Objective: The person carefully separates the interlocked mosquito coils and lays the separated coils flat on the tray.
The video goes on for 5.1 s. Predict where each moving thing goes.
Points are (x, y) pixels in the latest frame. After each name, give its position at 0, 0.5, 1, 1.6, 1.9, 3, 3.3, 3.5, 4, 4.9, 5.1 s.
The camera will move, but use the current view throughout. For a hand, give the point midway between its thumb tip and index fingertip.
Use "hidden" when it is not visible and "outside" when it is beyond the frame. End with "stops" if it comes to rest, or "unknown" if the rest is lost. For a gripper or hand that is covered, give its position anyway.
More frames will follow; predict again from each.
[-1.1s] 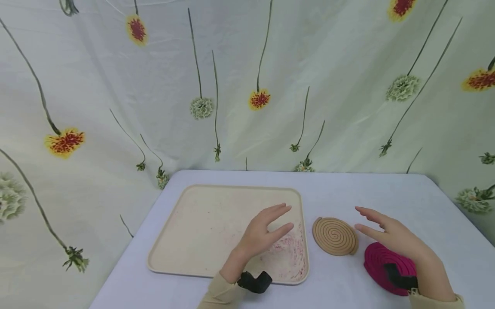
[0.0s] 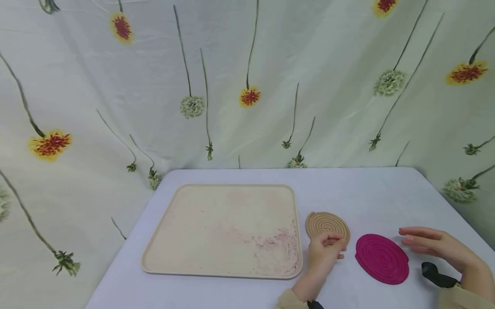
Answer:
magenta mosquito coil: (381, 258) (381, 258) (380, 251) (384, 248) (372, 228) (291, 192) (288, 192) (290, 199) (282, 189) stops
magenta mosquito coil: (383, 258) (383, 258) (382, 252) (385, 248) (373, 228) (292, 192) (289, 192) (292, 200) (284, 189) stops
left hand: (334, 238) (345, 248) (346, 247) (345, 245) (339, 234) (260, 194) (268, 195) (273, 197) stops
right hand: (392, 234) (386, 237) (382, 237) (381, 233) (371, 218) (298, 186) (292, 189) (284, 196) (282, 187) (278, 193) (277, 193)

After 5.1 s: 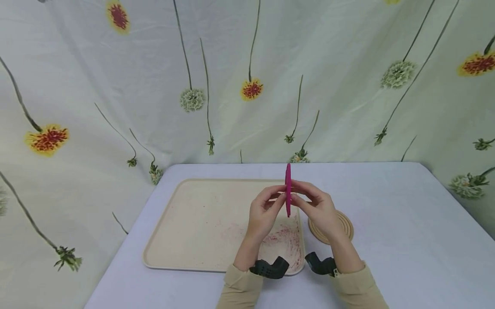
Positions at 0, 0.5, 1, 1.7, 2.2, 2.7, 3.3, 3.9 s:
magenta mosquito coil: (288, 191) (289, 192) (288, 193) (289, 197) (291, 199) stops
magenta mosquito coil: (288, 191) (289, 192) (289, 193) (291, 197) (293, 199) stops
left hand: (277, 191) (277, 192) (278, 194) (279, 197) (281, 198) stops

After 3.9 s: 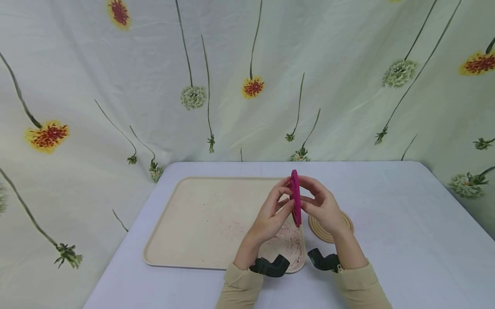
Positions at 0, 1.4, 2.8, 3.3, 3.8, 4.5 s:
magenta mosquito coil: (295, 198) (295, 203) (293, 202) (291, 201) (292, 203) (284, 207)
magenta mosquito coil: (297, 198) (299, 202) (298, 201) (301, 200) (307, 199) (311, 206)
left hand: (284, 199) (285, 203) (282, 202) (280, 198) (269, 193) (259, 194)
right hand: (286, 189) (289, 192) (289, 198) (291, 197) (298, 194) (311, 199)

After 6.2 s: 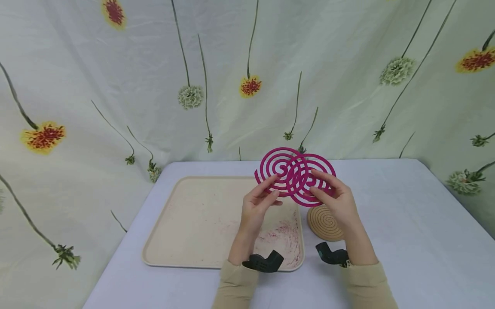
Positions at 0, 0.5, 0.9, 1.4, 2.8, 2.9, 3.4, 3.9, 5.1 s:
magenta mosquito coil: (282, 171) (282, 206) (281, 206) (276, 180) (284, 200) (284, 195) (277, 178) stops
magenta mosquito coil: (311, 180) (314, 210) (314, 207) (311, 180) (314, 209) (313, 204) (305, 184) (310, 187) (310, 179)
left hand: (267, 184) (261, 198) (267, 200) (261, 179) (271, 196) (270, 191) (262, 177) (263, 180) (258, 177)
right hand: (302, 179) (306, 203) (306, 200) (307, 176) (305, 198) (304, 193) (305, 176) (304, 181) (311, 174)

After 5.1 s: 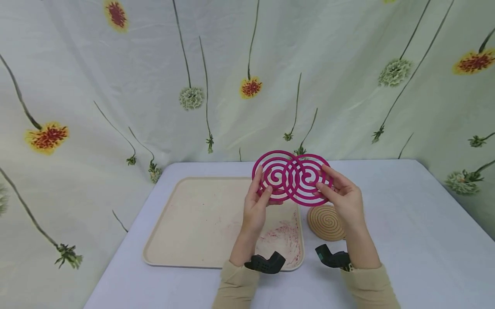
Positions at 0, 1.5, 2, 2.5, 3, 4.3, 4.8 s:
magenta mosquito coil: (277, 177) (272, 181) (272, 174) (276, 194) (267, 181) (241, 181) (235, 189)
magenta mosquito coil: (309, 179) (305, 187) (307, 174) (303, 215) (302, 184) (293, 175) (284, 183)
left hand: (258, 177) (256, 182) (256, 178) (258, 192) (250, 185) (222, 182) (215, 188)
right hand: (311, 174) (301, 182) (304, 176) (304, 206) (307, 182) (298, 179) (294, 182)

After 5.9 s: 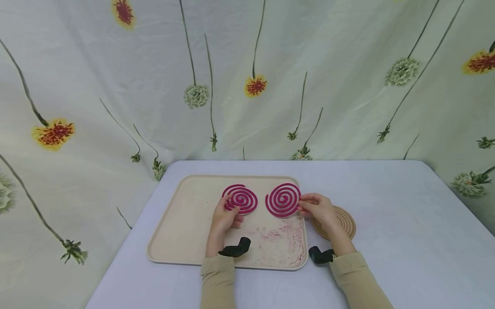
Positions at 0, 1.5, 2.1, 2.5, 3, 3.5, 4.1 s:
tan double mosquito coil: (334, 223) (334, 223) (334, 223) (334, 223) (335, 226) (332, 207) (303, 190)
left hand: (226, 200) (276, 193) (302, 208) (308, 209) (307, 210) (303, 204) (273, 187)
right hand: (290, 199) (335, 188) (345, 202) (340, 207) (336, 210) (339, 196) (311, 179)

